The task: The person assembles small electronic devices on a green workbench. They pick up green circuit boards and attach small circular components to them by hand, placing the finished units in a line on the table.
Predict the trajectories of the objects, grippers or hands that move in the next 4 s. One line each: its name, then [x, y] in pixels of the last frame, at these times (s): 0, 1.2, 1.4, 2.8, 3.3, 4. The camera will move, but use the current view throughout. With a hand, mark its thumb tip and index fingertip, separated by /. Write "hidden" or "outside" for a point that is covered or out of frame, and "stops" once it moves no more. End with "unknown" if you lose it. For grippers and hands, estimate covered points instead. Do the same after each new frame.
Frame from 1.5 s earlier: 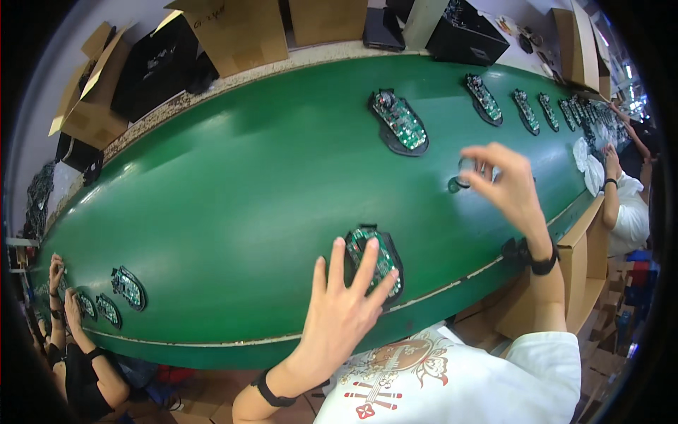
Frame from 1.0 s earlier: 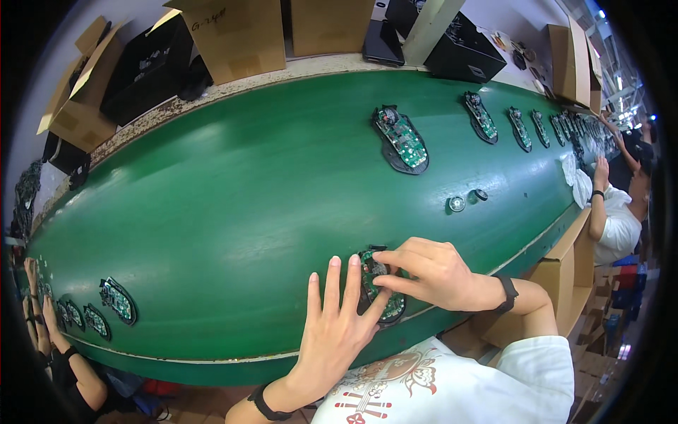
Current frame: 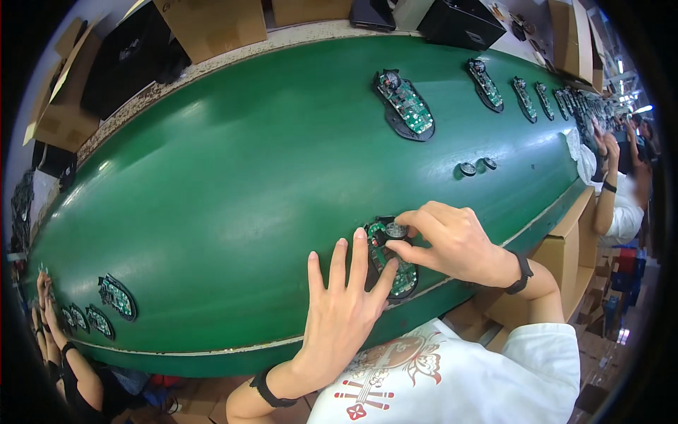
mouse base with green circuit board: [392, 260] [408, 249] [412, 247] [413, 234] [410, 236] [437, 223]
small round scroll wheel: [395, 230] [405, 226] [408, 224] [399, 225] [397, 230] [426, 214]
left hand: [374, 303]/[393, 259] [393, 284]/[418, 239] [396, 276]/[424, 233] [400, 258]/[437, 217] [394, 257]/[432, 220] [437, 237]/[467, 202]
right hand: [395, 243]/[404, 224] [424, 237]/[413, 201] [434, 231]/[419, 198] [458, 232]/[462, 222] [450, 228]/[455, 222] [486, 214]/[488, 206]

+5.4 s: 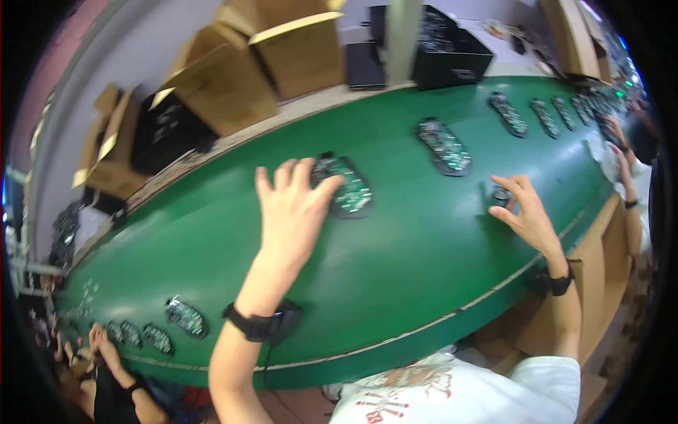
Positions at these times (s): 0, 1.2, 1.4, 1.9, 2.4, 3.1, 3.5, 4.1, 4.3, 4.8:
mouse base with green circuit board: [343, 185] [452, 155] stops
mouse base with green circuit board: [185, 317] [364, 284] [386, 288] [383, 294] [389, 283] [394, 280] [397, 275] [402, 259] [405, 256] [433, 253]
small round scroll wheel: [324, 170] [440, 141] stops
small round scroll wheel: [500, 196] [441, 239] [409, 281] [400, 276] [391, 270] [384, 274] [380, 276] [384, 264] [386, 260] [412, 255]
left hand: [323, 199]/[335, 177] [377, 325]/[381, 273] [393, 322]/[399, 273] [354, 312]/[369, 286] [360, 306]/[378, 276] [376, 307]/[391, 279] [374, 300]/[397, 269] [384, 279]/[409, 253] [386, 286]/[411, 253] [417, 287]/[439, 254]
right hand: [495, 213]/[497, 180] [449, 254]/[439, 232] [420, 282]/[410, 265] [376, 283]/[353, 263] [376, 271]/[365, 252] [397, 276]/[379, 248] [418, 275]/[414, 261] [420, 268]/[421, 260] [424, 263]/[424, 256] [454, 263]/[455, 254]

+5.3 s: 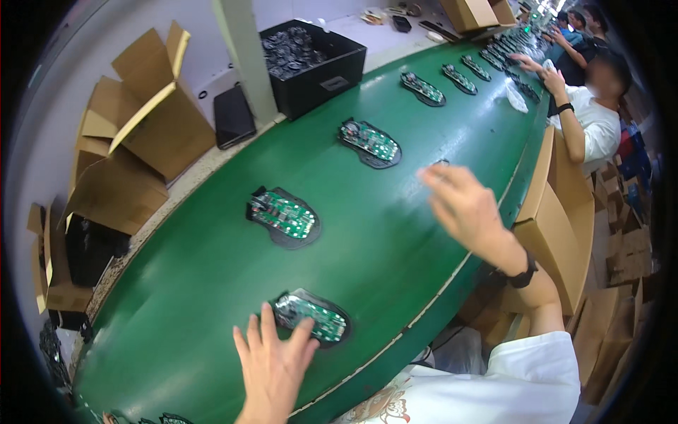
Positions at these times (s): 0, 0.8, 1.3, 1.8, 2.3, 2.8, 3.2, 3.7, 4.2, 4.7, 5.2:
mouse base with green circuit board: [311, 317] [261, 246] stops
mouse base with green circuit board: outside outside [208, 392] [287, 323] [331, 322] [363, 321] [368, 320] [368, 322] [350, 324] [342, 338] [338, 341]
small round scroll wheel: [286, 311] [230, 247] stops
small round scroll wheel: [443, 164] [427, 218] [403, 258] [346, 322] [327, 326] [313, 335] hidden hidden hidden [308, 341] [307, 342]
left hand: [307, 345]/[302, 321] [209, 365]/[188, 337] [229, 421]/[199, 406] [332, 378]/[320, 349] [320, 384]/[310, 350] [328, 378]/[329, 347] [333, 376]/[333, 348] [334, 374]/[337, 343] [333, 365]/[334, 340] [320, 376]/[331, 345] [320, 378]/[330, 345]
right hand: [434, 204]/[419, 180] [431, 237]/[421, 226] [401, 292]/[386, 288] [348, 342]/[330, 331] [332, 336]/[314, 328] [325, 343]/[300, 343] [328, 351]/[302, 340] [332, 348]/[309, 336] [341, 340]/[313, 327] [361, 346]/[352, 338] [353, 356]/[349, 350]

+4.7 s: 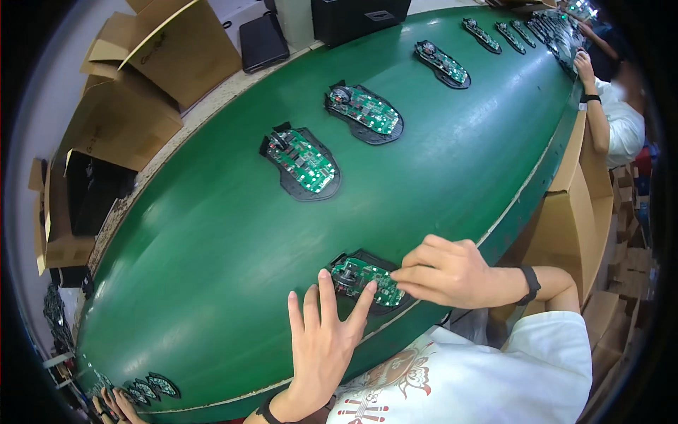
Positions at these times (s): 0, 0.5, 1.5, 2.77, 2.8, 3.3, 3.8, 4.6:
mouse base with green circuit board: [369, 281] [364, 276] [357, 285] [394, 119] stops
mouse base with green circuit board: [163, 385] [163, 385] [163, 385] [163, 385] [163, 385] [163, 385] [175, 388] [395, 285]
mouse base with green circuit board: [147, 389] [147, 389] [147, 389] [147, 389] [147, 389] [147, 389] [155, 399] [292, 285]
small round scroll wheel: [345, 278] [344, 277] [335, 281] [377, 93] stops
left hand: [352, 319]/[372, 282] [350, 323]/[371, 283] [335, 314]/[356, 283] [240, 345]/[221, 318] [237, 346]/[214, 320] [190, 384]/[156, 382] [179, 385]/[150, 376] [414, 284]/[372, 237]
right hand: [406, 284]/[400, 274] [395, 296]/[392, 289] [412, 273]/[410, 264] [417, 279]/[415, 265] [420, 284]/[418, 270] [430, 271]/[436, 269] [435, 259]/[443, 256] outside

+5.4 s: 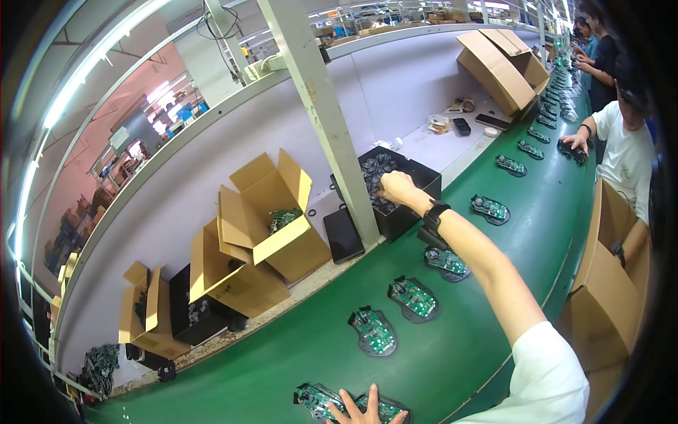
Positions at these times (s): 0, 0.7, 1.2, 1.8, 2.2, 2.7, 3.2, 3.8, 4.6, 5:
mouse base with green circuit board: [383, 411] [382, 410] [395, 404] stops
small round scroll wheel: hidden hidden [416, 361] [382, 402] [375, 400] [377, 399] [376, 401] [375, 403] [375, 401] [378, 397]
left hand: [402, 415]/[372, 388] [402, 420]/[377, 391] outside/[410, 400] outside/[396, 404] outside/[395, 403] outside/[397, 405] outside/[396, 403] outside/[396, 407] stops
right hand: [375, 195]/[384, 191] [391, 377]/[403, 363] [426, 366]/[410, 354] [391, 406]/[388, 393] [383, 403]/[379, 390] [397, 398]/[381, 389] [402, 402]/[382, 388] [416, 414]/[413, 407] [407, 414]/[406, 410] [417, 405]/[411, 400]

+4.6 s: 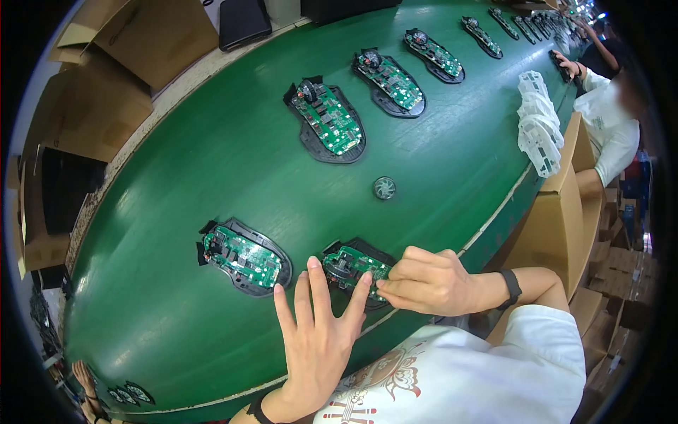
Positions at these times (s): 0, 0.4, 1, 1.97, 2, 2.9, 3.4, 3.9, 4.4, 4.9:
mouse base with green circuit board: [360, 272] [366, 270] [301, 214] [247, 161] stops
mouse base with green circuit board: [246, 255] [246, 255] [246, 255] [344, 285] [345, 285] [349, 283] [348, 285] [343, 278] [353, 276] [331, 291]
small round scroll wheel: [338, 271] [343, 264] [271, 197] [221, 143] stops
small round scroll wheel: [385, 188] [385, 188] [381, 189] [338, 273] [337, 273] [331, 270] hidden hidden hidden [307, 292]
left hand: [354, 314]/[367, 273] [354, 317]/[368, 274] [290, 240]/[292, 214] [339, 326]/[343, 289] [338, 327]/[342, 289] [332, 323]/[339, 289] [328, 321]/[339, 289] [331, 313]/[335, 285] [339, 316]/[350, 282] [311, 330]/[331, 296]
right hand: [387, 289]/[386, 284] [402, 273]/[394, 265] [404, 205]/[389, 186] [347, 295]/[320, 274] [343, 294]/[317, 274] [340, 289]/[308, 274] [346, 280]/[312, 261] [343, 279]/[316, 262] [360, 280]/[332, 263] [365, 307]/[362, 299]

